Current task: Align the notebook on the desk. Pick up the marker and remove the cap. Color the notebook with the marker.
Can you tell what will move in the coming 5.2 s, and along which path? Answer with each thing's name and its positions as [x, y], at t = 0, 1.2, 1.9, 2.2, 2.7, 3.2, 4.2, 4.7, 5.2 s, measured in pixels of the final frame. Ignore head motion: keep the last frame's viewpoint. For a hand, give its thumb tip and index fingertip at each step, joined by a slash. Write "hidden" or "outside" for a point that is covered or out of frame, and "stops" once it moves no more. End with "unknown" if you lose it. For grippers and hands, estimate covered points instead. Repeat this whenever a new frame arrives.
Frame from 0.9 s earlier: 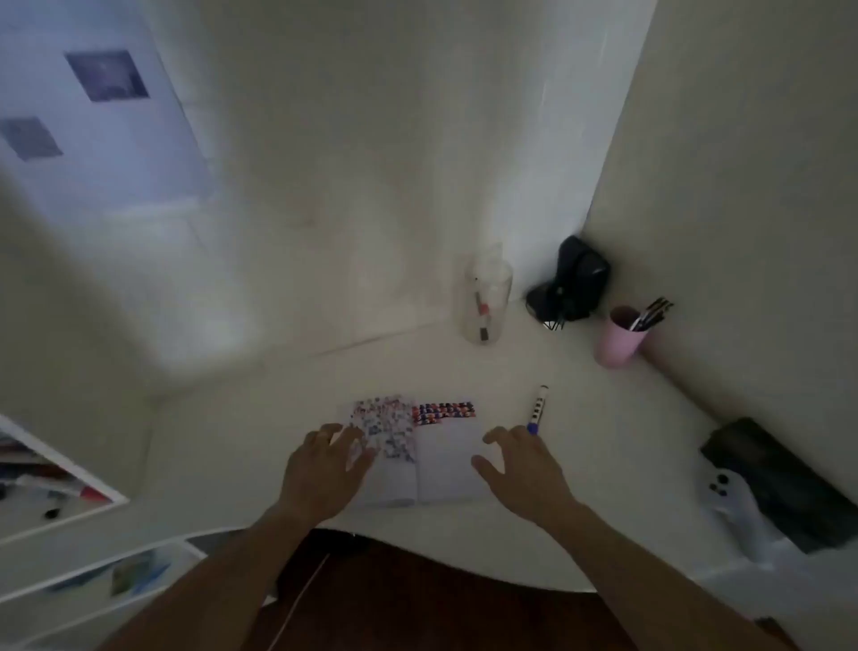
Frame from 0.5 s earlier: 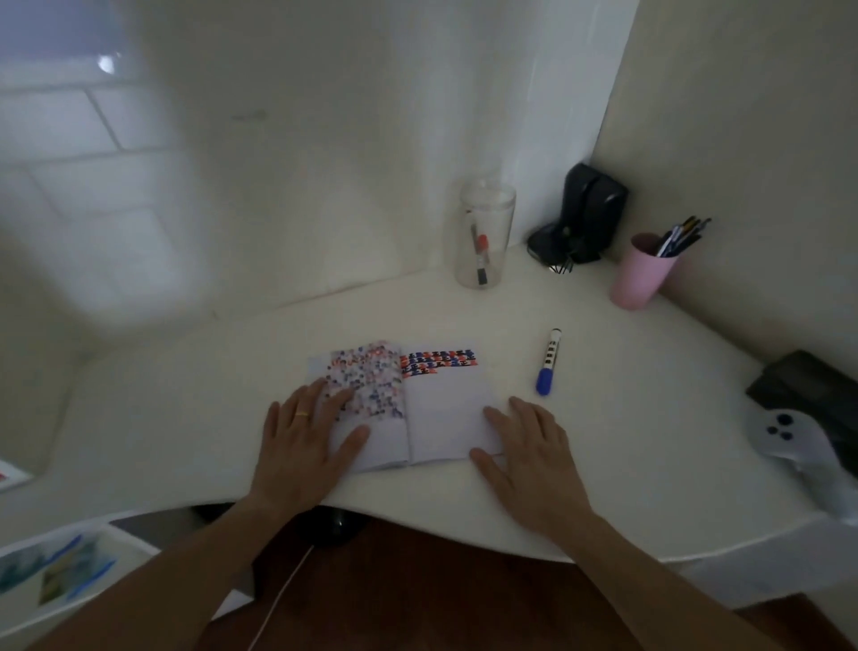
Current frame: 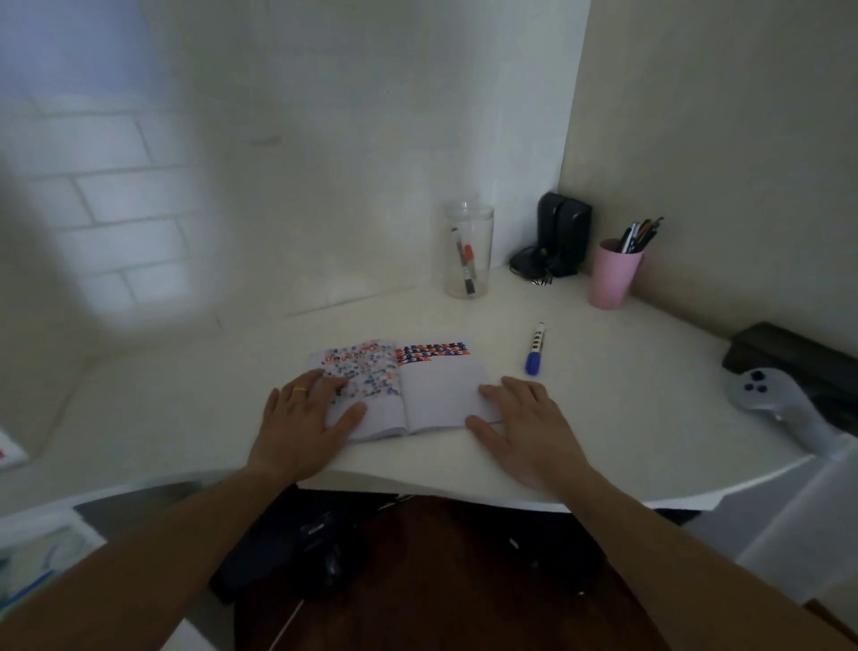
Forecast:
blue marker with white barrel: [536, 348] hidden [428, 316] [443, 307] [452, 309] [451, 309] [480, 316] [478, 336] [473, 340]
blue marker cap: [532, 364] hidden hidden hidden [420, 324] [425, 328] [411, 338] [413, 358] [415, 361]
left hand: [358, 407]/[343, 385] [407, 342]/[368, 346] [396, 314]/[402, 299] [405, 313]/[406, 284] [414, 324]/[416, 313] [417, 322]/[410, 332] [407, 333]/[411, 330] [408, 353]/[416, 344] [409, 355]/[417, 349]
right hand: [475, 417]/[485, 387] [516, 342]/[523, 331] [452, 334]/[423, 298] [435, 314]/[434, 301] [433, 306]/[426, 309] [430, 308]/[424, 326] [448, 324]/[445, 324] [445, 344]/[445, 346] [438, 347]/[445, 347]

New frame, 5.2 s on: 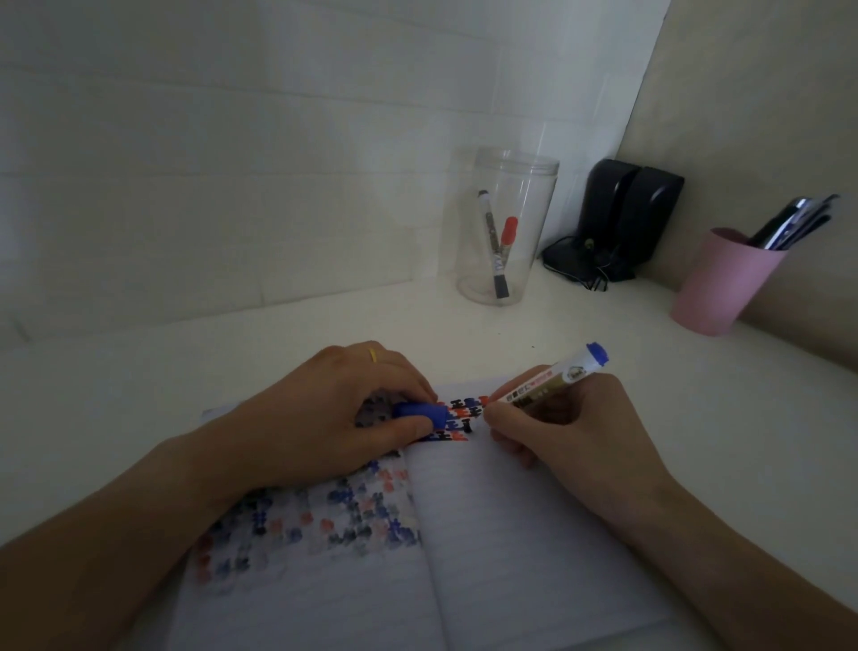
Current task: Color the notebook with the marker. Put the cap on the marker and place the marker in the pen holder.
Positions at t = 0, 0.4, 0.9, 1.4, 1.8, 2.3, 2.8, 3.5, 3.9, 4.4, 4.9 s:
blue marker with white barrel: [539, 384] [544, 383] [548, 382] [549, 382] [553, 381] [563, 369] [543, 354] [498, 370] [503, 372] [501, 379] [504, 348]
blue marker cap: [422, 415] [422, 415] [423, 415] [424, 416] [423, 415] [424, 410] [408, 355] [420, 359] [425, 361] [425, 365] [487, 319]
left hand: [430, 422]/[444, 406] [431, 420]/[443, 405] [429, 421]/[445, 406] [431, 418]/[444, 403] [431, 418]/[445, 404] [433, 415]/[443, 403] [409, 366]/[425, 346] [421, 373]/[437, 339] [432, 366]/[442, 346] [439, 376]/[443, 356] [412, 346]/[409, 314]
right hand: [492, 406]/[493, 400] [498, 407]/[497, 405] [502, 406]/[500, 407] [500, 405]/[498, 404] [504, 410]/[502, 405] [530, 368]/[512, 368] [548, 361]/[526, 344] [510, 378]/[501, 360] [524, 385]/[503, 363] [496, 394]/[499, 369] [498, 360]/[490, 270]

